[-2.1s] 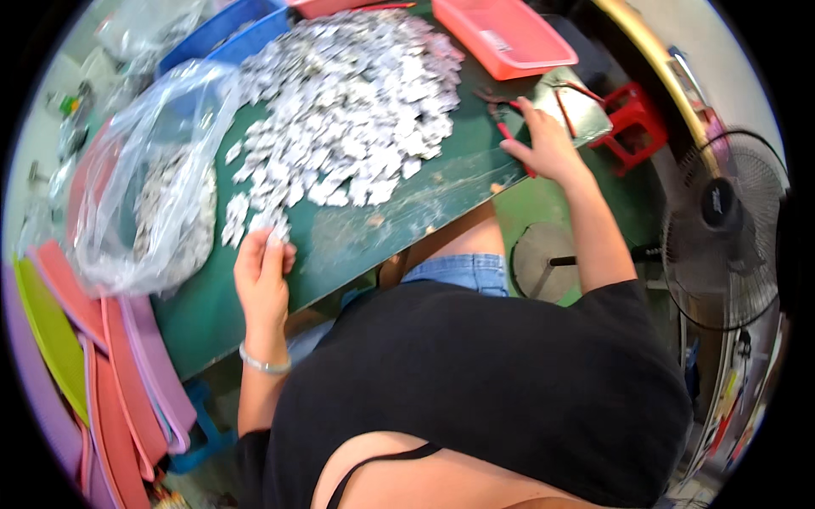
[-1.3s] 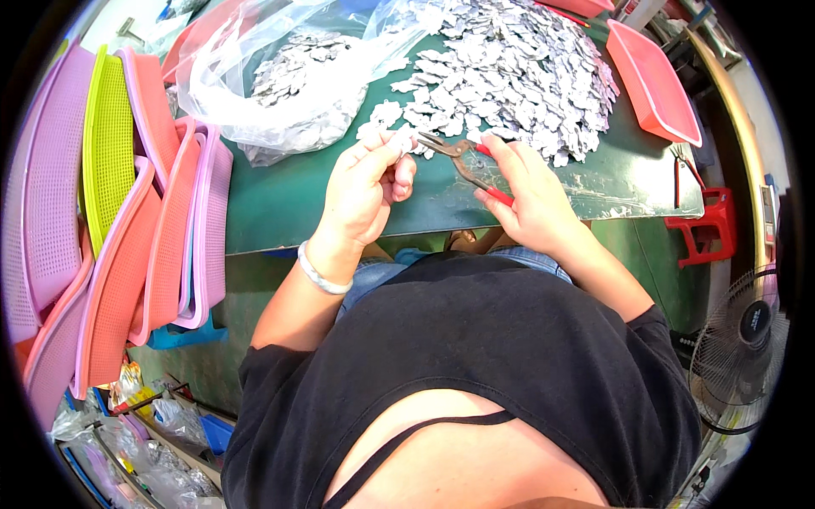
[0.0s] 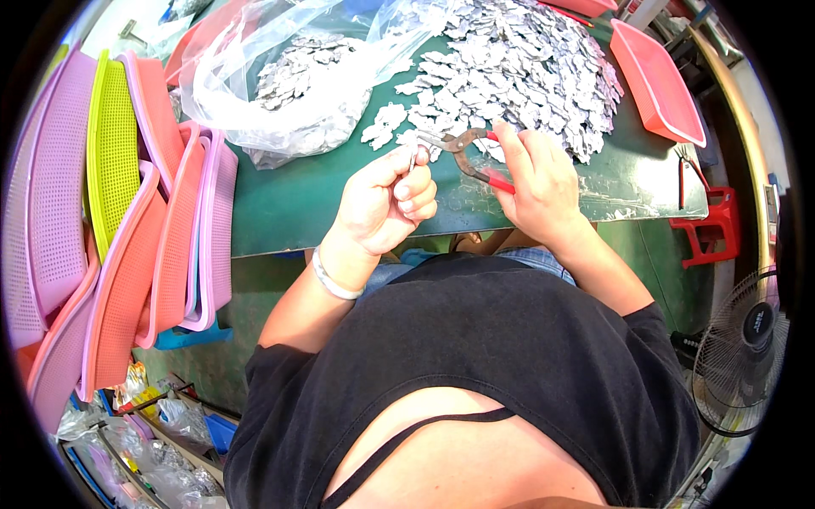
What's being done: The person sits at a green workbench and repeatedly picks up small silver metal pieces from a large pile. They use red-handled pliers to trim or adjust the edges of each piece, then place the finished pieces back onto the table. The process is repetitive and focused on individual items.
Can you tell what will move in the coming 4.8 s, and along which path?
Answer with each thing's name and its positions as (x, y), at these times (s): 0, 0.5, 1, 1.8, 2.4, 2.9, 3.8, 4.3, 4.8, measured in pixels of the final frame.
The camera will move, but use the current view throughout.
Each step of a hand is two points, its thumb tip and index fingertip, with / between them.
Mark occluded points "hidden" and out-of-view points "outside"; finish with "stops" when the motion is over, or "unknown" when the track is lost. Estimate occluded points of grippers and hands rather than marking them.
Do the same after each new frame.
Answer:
red-handled pliers: (465, 148) (459, 137) (638, 151) (650, 164) stops
red-handled pliers: (685, 160) (685, 160) (685, 160) (689, 178) (697, 191) (569, 131) (480, 121) (468, 113) (476, 118)
small silver metal piece: (415, 154) (403, 141) (440, 146) (525, 152) (501, 139) (481, 120) (431, 111) (418, 100) (419, 100)
left hand: (407, 150)/(420, 160) (402, 138)/(421, 143) (441, 152)/(450, 155) (525, 155)/(527, 164) (508, 144)/(512, 157) (482, 126)/(482, 127) (435, 119)/(425, 126) (426, 102)/(419, 114) (430, 106)/(428, 115)
right hand: (502, 176)/(500, 125) (491, 165)/(490, 123) (623, 177)/(651, 156) (686, 187)/(695, 174) (697, 199)/(703, 179) (574, 164)/(586, 113) (508, 139)/(507, 102) (492, 135)/(496, 111) (497, 149)/(495, 126)

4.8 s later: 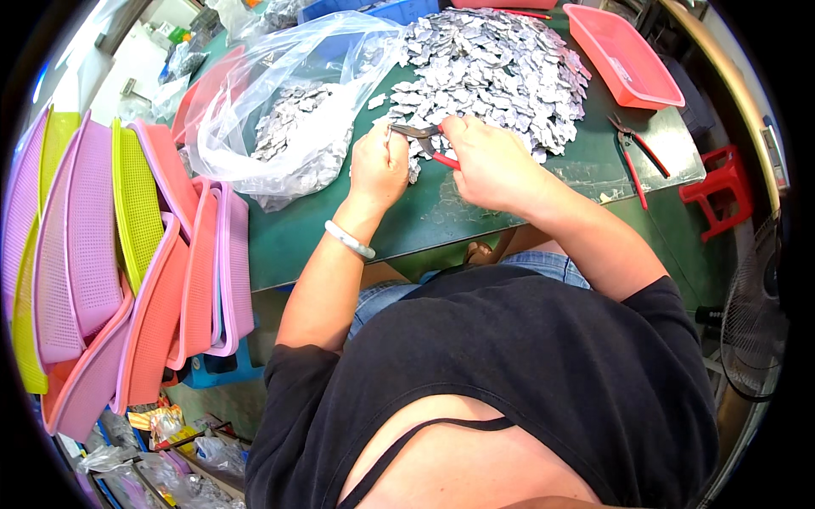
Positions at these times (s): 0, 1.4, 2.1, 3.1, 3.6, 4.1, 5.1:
red-handled pliers: (428, 137) (441, 141) (445, 157) (457, 165) (461, 141) (473, 143) (472, 161)
small silver metal piece: (388, 131) (394, 133) (395, 146) (402, 149) (412, 143) (404, 134) (407, 138)
left hand: (398, 134)/(400, 142) (408, 133)/(415, 150) (405, 146)/(404, 160) (413, 156)/(408, 167) (413, 141)/(422, 157) (412, 140)/(420, 146) (412, 149)/(417, 145)
right hand: (464, 160)/(458, 140) (471, 165)/(466, 129) (470, 185)/(463, 151) (471, 199)/(452, 177) (478, 169)/(464, 133) (489, 164)/(475, 128) (460, 193)/(450, 193)

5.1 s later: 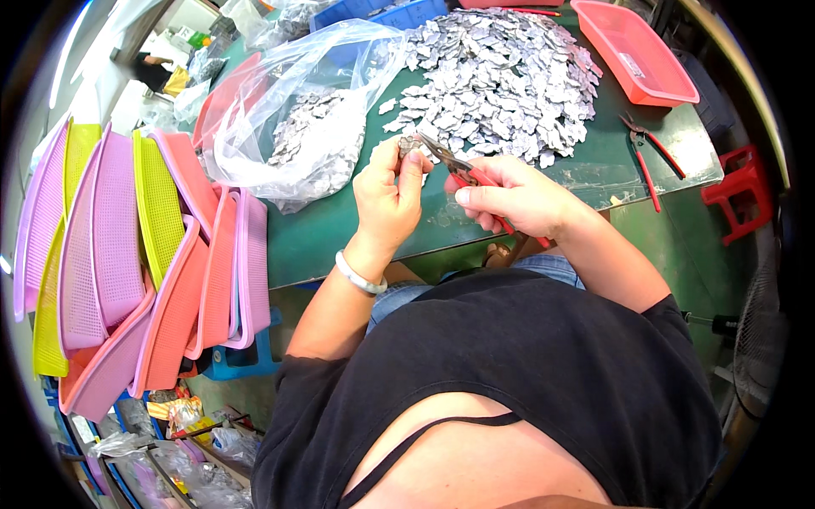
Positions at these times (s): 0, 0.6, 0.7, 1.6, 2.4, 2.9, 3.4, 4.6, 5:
red-handled pliers: (458, 168) (450, 162) (445, 160) (437, 163) (428, 160) (428, 154) (424, 154) (434, 140) (452, 134)
small silver metal piece: (410, 144) (411, 140) (409, 139) (400, 141) (395, 140) (393, 139) (394, 137) (379, 127) (399, 138)
left hand: (414, 154)/(420, 150) (412, 152)/(411, 134) (409, 151)/(408, 133) (405, 139)/(408, 139) (404, 142)/(407, 143) (400, 140)/(398, 145) (400, 139)/(406, 140) (391, 125)/(400, 133) (406, 141)/(416, 151)
right hand: (460, 198)/(452, 197) (449, 187)/(450, 195) (443, 182)/(456, 197) (432, 186)/(442, 180) (424, 190)/(426, 183) (428, 177)/(432, 171) (430, 181)/(423, 176) (447, 161)/(439, 144) (469, 153)/(455, 121)

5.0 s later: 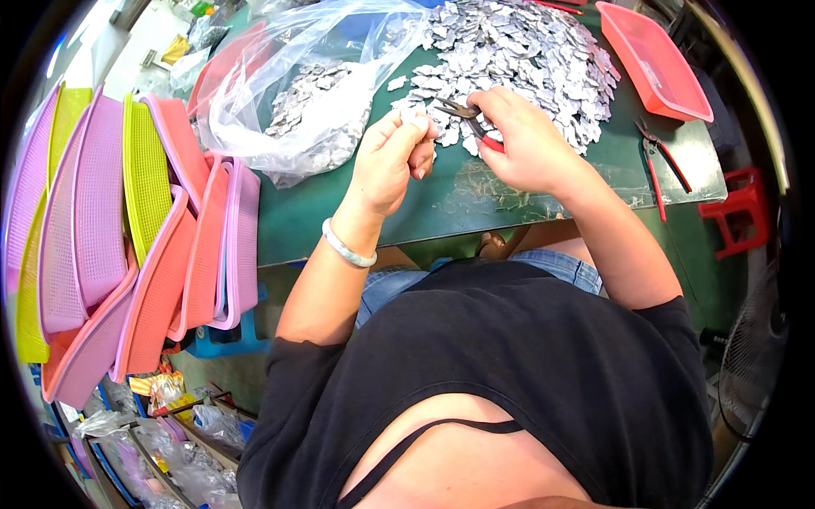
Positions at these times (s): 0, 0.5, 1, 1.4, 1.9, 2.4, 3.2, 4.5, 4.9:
red-handled pliers: (472, 117) (555, 125) (650, 151) (649, 144) stops
small silver metal piece: (414, 116) (430, 130) (483, 136) (487, 108) outside hidden hidden hidden hidden
handful of silver metal pieces: hidden hidden hidden hidden hidden hidden hidden (512, 142) (489, 154)
left hand: (421, 120)/(431, 131) (440, 137)/(454, 118) (480, 129)/(499, 116) (486, 93)/(494, 97) outside outside (448, 129)/(450, 115) (502, 147)/(506, 145) (481, 148)/(483, 152)
right hand: (484, 139)/(474, 104) (553, 144)/(552, 105) (635, 157)/(644, 127) (643, 183)/(660, 147) (654, 217)/(671, 183) (652, 222)/(665, 192) (678, 199)/(680, 187) (527, 142)/(519, 114) (554, 160)/(551, 123)

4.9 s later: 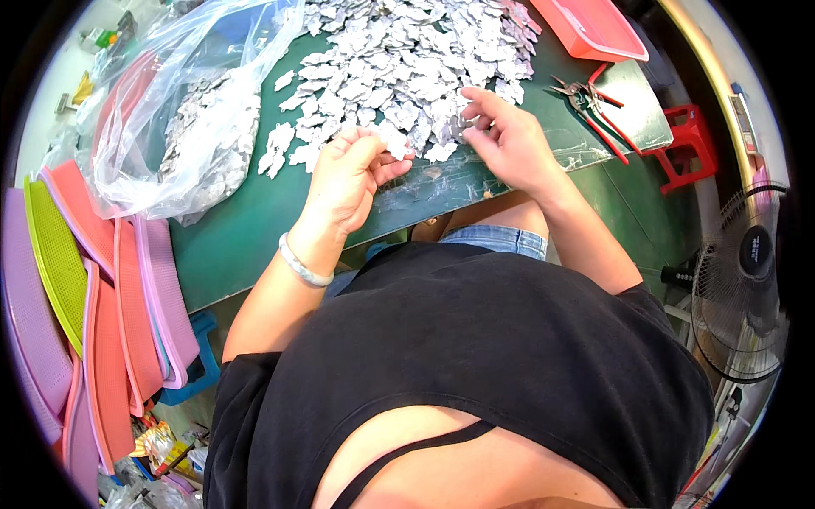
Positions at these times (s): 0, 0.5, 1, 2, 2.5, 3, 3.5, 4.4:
handful of silver metal pieces: (393, 141) (394, 163) (412, 169) (406, 164) (407, 161) (402, 171) (396, 169) (400, 179)
left hand: (383, 136)/(387, 140) (387, 156)/(393, 140) (413, 148)/(422, 139) (402, 145)/(409, 139) (404, 144)/(404, 140) (406, 147)/(413, 138) (402, 158)/(405, 144) (408, 157)/(410, 145)
right hand: (472, 132)/(464, 92) (475, 129)/(472, 87) (475, 114)/(472, 86) (476, 126)/(479, 92) (450, 140)/(455, 97) (447, 141)/(448, 102) (462, 155)/(443, 117) (455, 148)/(446, 112)

